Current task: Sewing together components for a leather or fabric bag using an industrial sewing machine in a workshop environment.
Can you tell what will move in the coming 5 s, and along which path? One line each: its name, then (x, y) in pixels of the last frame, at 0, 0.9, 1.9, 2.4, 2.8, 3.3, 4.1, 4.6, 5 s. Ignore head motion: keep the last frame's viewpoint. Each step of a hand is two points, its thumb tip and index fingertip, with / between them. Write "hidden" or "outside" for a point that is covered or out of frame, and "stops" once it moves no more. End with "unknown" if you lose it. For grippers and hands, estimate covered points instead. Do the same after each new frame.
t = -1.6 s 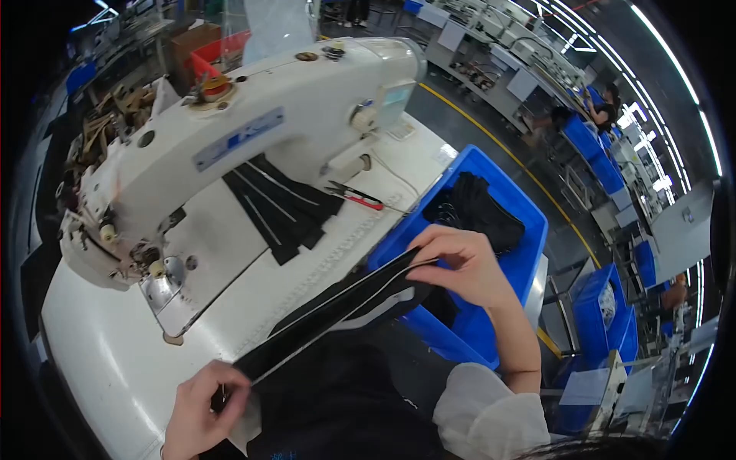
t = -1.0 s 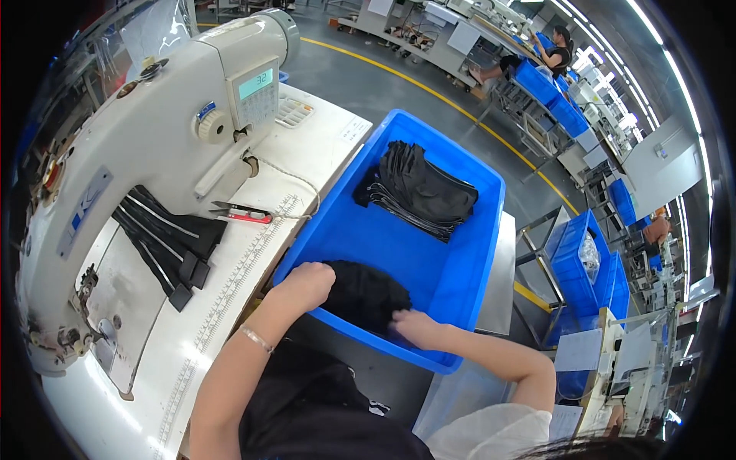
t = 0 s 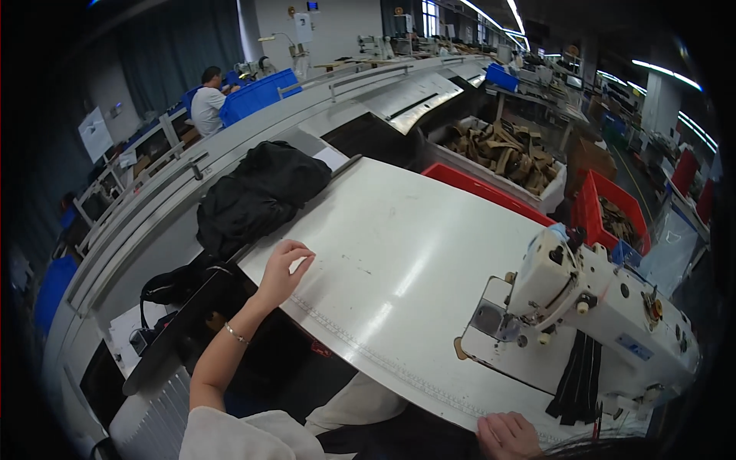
flat black fabric pouch piece: hidden hidden (295, 147) (311, 174) (344, 163) (346, 165) (401, 224) (323, 258) (328, 258)
stack of black fabric pieces: (287, 172) (287, 172) (258, 154) (261, 161) (273, 155) stops
left hand: (311, 261)/(311, 256) (278, 171)/(251, 186) (289, 179)/(278, 167) (269, 169)/(268, 170) (280, 177)/(256, 178) (347, 189)/(343, 164) (364, 259)/(350, 206) (289, 214)/(291, 205) (249, 195)/(238, 180)
right hand: (478, 439)/(480, 421) (415, 356)/(401, 333) (280, 169)/(316, 150) (318, 150)/(314, 155) (372, 137)/(361, 138) (339, 154)/(341, 153) (403, 178)/(399, 175) (327, 212)/(337, 193) (264, 195)/(291, 153)

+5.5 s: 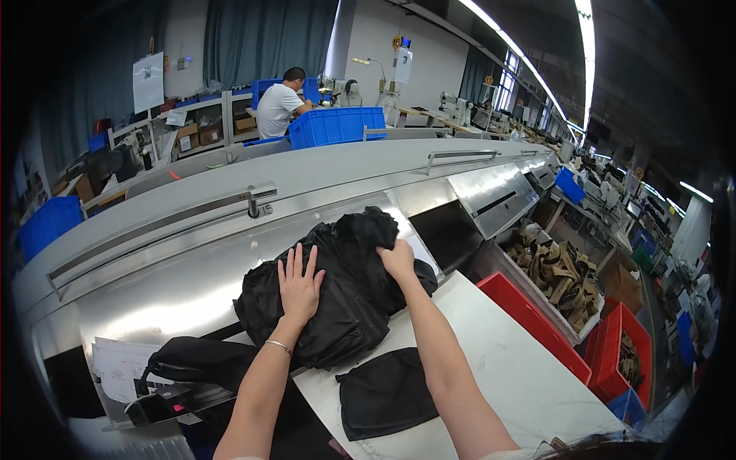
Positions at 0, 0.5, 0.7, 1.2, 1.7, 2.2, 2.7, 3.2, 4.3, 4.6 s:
stack of black fabric pieces: (377, 253) (464, 260) (468, 276) (472, 272) (479, 289) (476, 287) (432, 254) (445, 259) (533, 342) (442, 358)
left hand: (321, 272)/(314, 247) (376, 265)/(373, 236) (407, 245)/(411, 238) (459, 297)/(466, 273) (422, 249)/(398, 222) (425, 250)/(405, 239) (410, 284)/(414, 276) (396, 253)/(398, 245) (490, 367)/(515, 338) (402, 317)/(404, 292)
right hand: (376, 249)/(389, 246) (478, 266)/(475, 263) (485, 284)/(485, 277) (472, 270)/(486, 265) (497, 298)/(502, 294) (491, 297)/(496, 292) (408, 280)/(439, 255) (453, 277)/(461, 270) (562, 369)/(545, 345) (462, 401)/(479, 366)

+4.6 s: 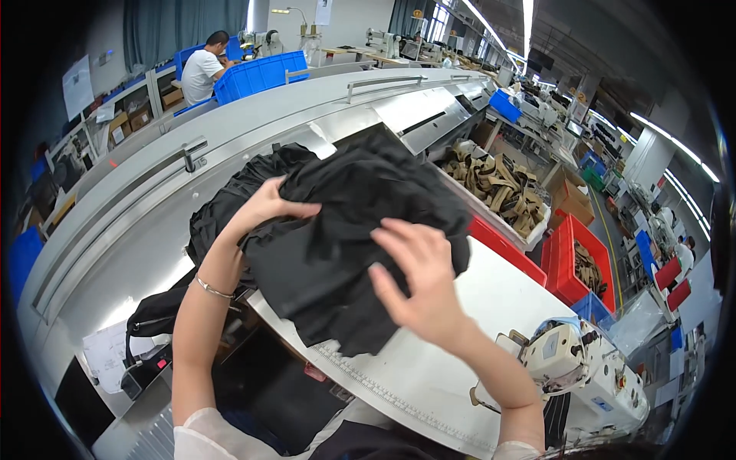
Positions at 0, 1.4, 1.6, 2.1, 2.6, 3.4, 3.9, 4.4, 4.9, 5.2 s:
stack of black fabric pieces: (357, 242) (346, 271) stops
black pouch with white label: hidden (558, 185) (480, 295) (431, 374) (442, 415) (422, 388) (456, 392) (457, 392) (473, 375) (473, 375)
left hand: (315, 213)/(316, 194) (333, 287)/(329, 272) (333, 274)/(336, 262) (462, 395)/(463, 376) (457, 383)/(451, 382) (475, 351)/(474, 349) (512, 353)/(523, 346) (513, 357)/(520, 352) (494, 419)/(503, 418) (524, 426)/(539, 421)
right hand: (377, 273)/(382, 236) (569, 199)/(556, 185) (455, 353)/(456, 327) (412, 437)/(414, 423) outside (435, 412)/(434, 391) (470, 426)/(470, 405) (472, 424)/(473, 404) (565, 383)/(571, 374) (571, 382)/(574, 376)

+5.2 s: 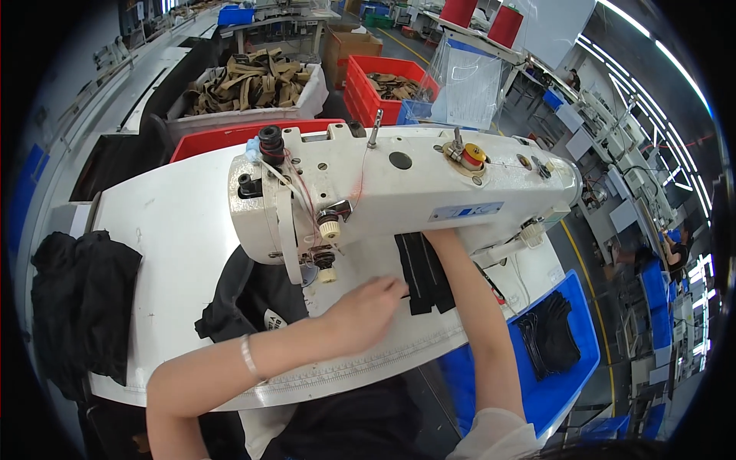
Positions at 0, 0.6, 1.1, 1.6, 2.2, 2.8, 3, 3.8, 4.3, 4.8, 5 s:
black pouch with white label: (253, 299) (253, 299) (253, 299) (253, 299) (253, 299) (237, 290) (232, 274) (198, 293) (200, 292) (198, 290) (201, 282)
black zipper strip: (423, 262) (465, 315) (340, 389) (337, 431) (320, 432) (334, 339) (324, 342) (326, 365) (326, 371) (329, 377) (332, 381)
left hand: (388, 307)/(406, 286) (425, 248)/(426, 251) (326, 391)/(327, 379) (325, 431)/(327, 424) (299, 452)/(295, 447) (277, 347)/(276, 315) (272, 316)/(274, 290) (273, 327)/(280, 311) (279, 333)/(286, 318) (280, 330)/(287, 316) (285, 310)/(292, 294)
right hand: (426, 204)/(424, 193) (479, 337)/(478, 282) (347, 386)/(348, 358) (337, 435)/(344, 426) (356, 433)/(346, 414) (343, 331)/(329, 311) (333, 312)/(318, 292) (329, 338)/(327, 327) (329, 340)/(326, 330) (328, 344)/(326, 335) (330, 348)/(330, 339)

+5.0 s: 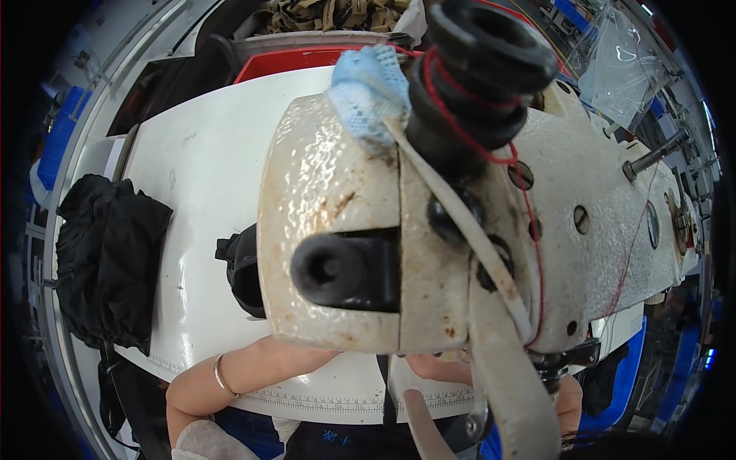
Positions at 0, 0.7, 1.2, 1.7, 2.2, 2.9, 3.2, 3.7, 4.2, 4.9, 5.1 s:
black pouch with white label: (244, 270) (248, 275) (262, 284) (260, 256) (260, 263) (258, 301) (270, 326) (272, 334) (256, 296) (301, 373) (296, 391)
black zipper strip: (388, 388) (388, 386) (387, 375) (386, 372) (389, 368) (380, 365) (383, 374) (382, 380) (384, 358) (373, 364) (370, 357)
left hand: (357, 318)/(371, 304) (352, 339)/(370, 324) (353, 333)/(371, 313) (348, 317)/(371, 298) (346, 333)/(364, 308) (344, 342)/(350, 322) (350, 358)/(367, 334) (357, 359)/(373, 336) (346, 326)/(365, 308) (324, 410)/(313, 403) (317, 415)/(304, 400)
right hand: (396, 348)/(399, 338) (398, 347)/(396, 336) (400, 339)/(389, 323) (400, 333)/(388, 319) (429, 322)/(415, 310) (404, 349)/(396, 340) (409, 364)/(393, 350) (407, 346)/(385, 339) (397, 348)/(376, 323) (383, 421)/(390, 401) (360, 420)/(379, 415)

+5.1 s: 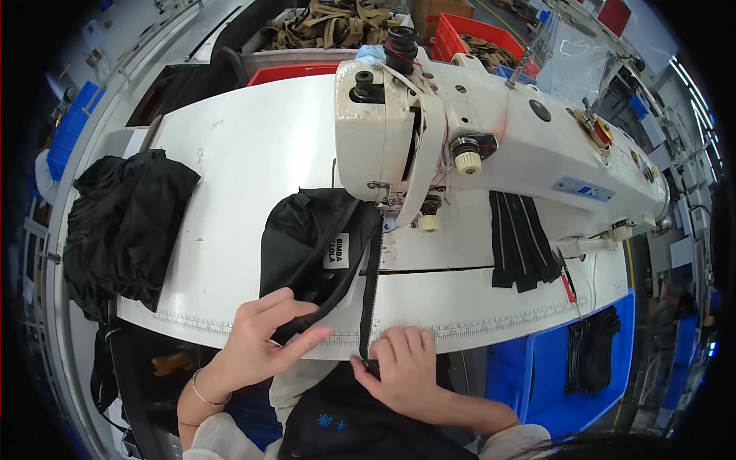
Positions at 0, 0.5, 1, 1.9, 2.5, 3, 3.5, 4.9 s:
black pouch with white label: (315, 255) (317, 246) (323, 246) (322, 278) (323, 278) (327, 275) (366, 284) (376, 280)
black zipper strip: (369, 293) (389, 294) (381, 283) (378, 293) (379, 286) (378, 276) (383, 288) (403, 296)
left hand: (322, 330)/(312, 313) (283, 260)/(289, 255) (337, 333)/(353, 309) (363, 358)/(372, 343) (361, 361)/(374, 341) (361, 336)/(376, 315) (354, 271)/(367, 256) (338, 275)/(363, 253)
right hand: (360, 361)/(378, 350) (396, 371)/(405, 355) (399, 376)/(388, 357) (401, 382)/(393, 362) (402, 380)/(392, 362) (405, 355)/(396, 333) (399, 286)/(383, 271) (388, 277)/(386, 258)

